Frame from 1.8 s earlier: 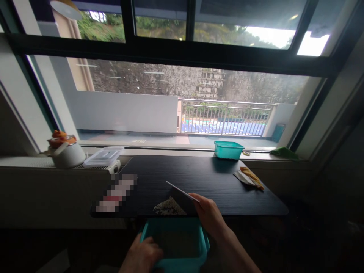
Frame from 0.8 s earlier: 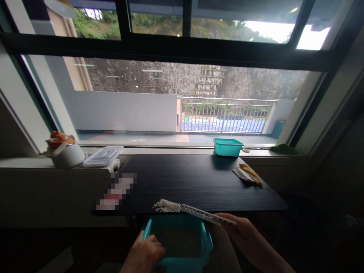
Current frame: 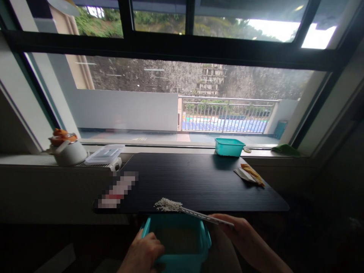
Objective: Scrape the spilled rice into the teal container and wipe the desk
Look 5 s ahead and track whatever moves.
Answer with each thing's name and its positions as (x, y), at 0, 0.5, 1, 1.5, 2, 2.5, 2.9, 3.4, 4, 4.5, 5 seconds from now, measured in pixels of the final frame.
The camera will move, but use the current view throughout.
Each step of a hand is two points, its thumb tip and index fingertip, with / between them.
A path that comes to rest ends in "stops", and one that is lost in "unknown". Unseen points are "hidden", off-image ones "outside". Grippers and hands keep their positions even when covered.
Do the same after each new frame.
white slotted scraper: (206, 218) (205, 217) (204, 216) (202, 215) (201, 212) (198, 213) (197, 215) (193, 215) (184, 206) (182, 204) (182, 204)
right hand: (218, 220)/(208, 219) (216, 221)/(206, 218) (216, 219)/(205, 217) (213, 218)/(204, 217) (214, 216)/(203, 213) (210, 216)/(201, 214) (209, 217)/(199, 216) (204, 217)/(195, 215) (196, 209)/(187, 211) (196, 206)/(187, 207) (195, 205)/(186, 204)

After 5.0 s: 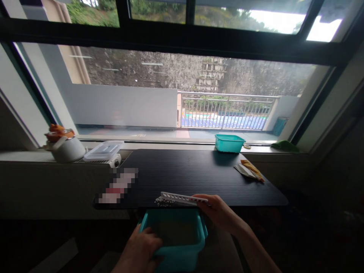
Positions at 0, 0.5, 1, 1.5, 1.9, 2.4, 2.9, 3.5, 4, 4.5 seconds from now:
white slotted scraper: (183, 199) (183, 197) (182, 196) (180, 198) (177, 199) (178, 201) (180, 197) (180, 202) (181, 183) (175, 189)
right hand: (197, 200)/(187, 200) (195, 199)/(187, 199) (194, 198)/(185, 198) (193, 200)/(184, 201) (190, 200)/(183, 201) (192, 200)/(184, 202) (193, 198)/(185, 198) (193, 201)/(185, 202) (192, 186)/(185, 185) (184, 189)/(178, 187)

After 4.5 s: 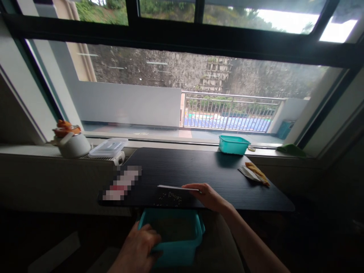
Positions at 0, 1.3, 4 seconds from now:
teal plastic container with rice: (171, 234) (158, 229) hidden
white slotted scraper: (179, 189) (193, 193) (257, 191)
left hand: (156, 253)/(157, 259) (137, 270)/outside unknown
right hand: (188, 190)/(182, 188) (212, 199)/(202, 196) (279, 204)/(266, 190)

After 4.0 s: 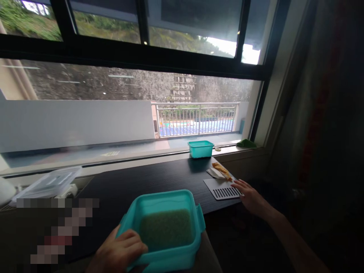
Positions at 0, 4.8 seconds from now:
white slotted scraper: (222, 189) (224, 179)
white paper tissue: (216, 173) (183, 154)
right hand: (239, 196)/(229, 186) (187, 153)/(185, 152)

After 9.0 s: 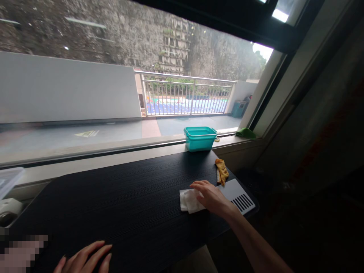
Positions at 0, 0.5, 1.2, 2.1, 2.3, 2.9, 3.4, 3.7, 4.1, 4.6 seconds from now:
white paper tissue: (192, 200) (195, 207) (177, 236) (174, 214) (164, 241) (174, 222) (135, 270) (88, 239) (96, 255) (99, 217)
right hand: (201, 196)/(189, 188) (204, 210)/(193, 210) (184, 245)/(175, 242) (170, 241)/(170, 218) (171, 259)/(160, 239) (171, 254)/(166, 228) outside (85, 265)/(83, 244) outside/(84, 272) (188, 219)/(182, 211)

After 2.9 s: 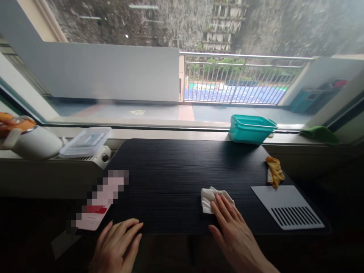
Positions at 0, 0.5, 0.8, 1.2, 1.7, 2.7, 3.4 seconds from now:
white paper tissue: (216, 200) (182, 222) (151, 186) (158, 198) (157, 174) (196, 197) (177, 153)
left hand: (137, 235)/(143, 225) (105, 218)/(110, 206) (112, 209)/(116, 197) (142, 193)/(147, 186) (161, 188)/(166, 181) (203, 222)/(204, 196) (188, 166)/(185, 158)
right hand: (211, 225)/(208, 203) (182, 256)/(170, 230) (150, 202)/(148, 188) (161, 220)/(151, 206) (229, 204)/(223, 194) stops

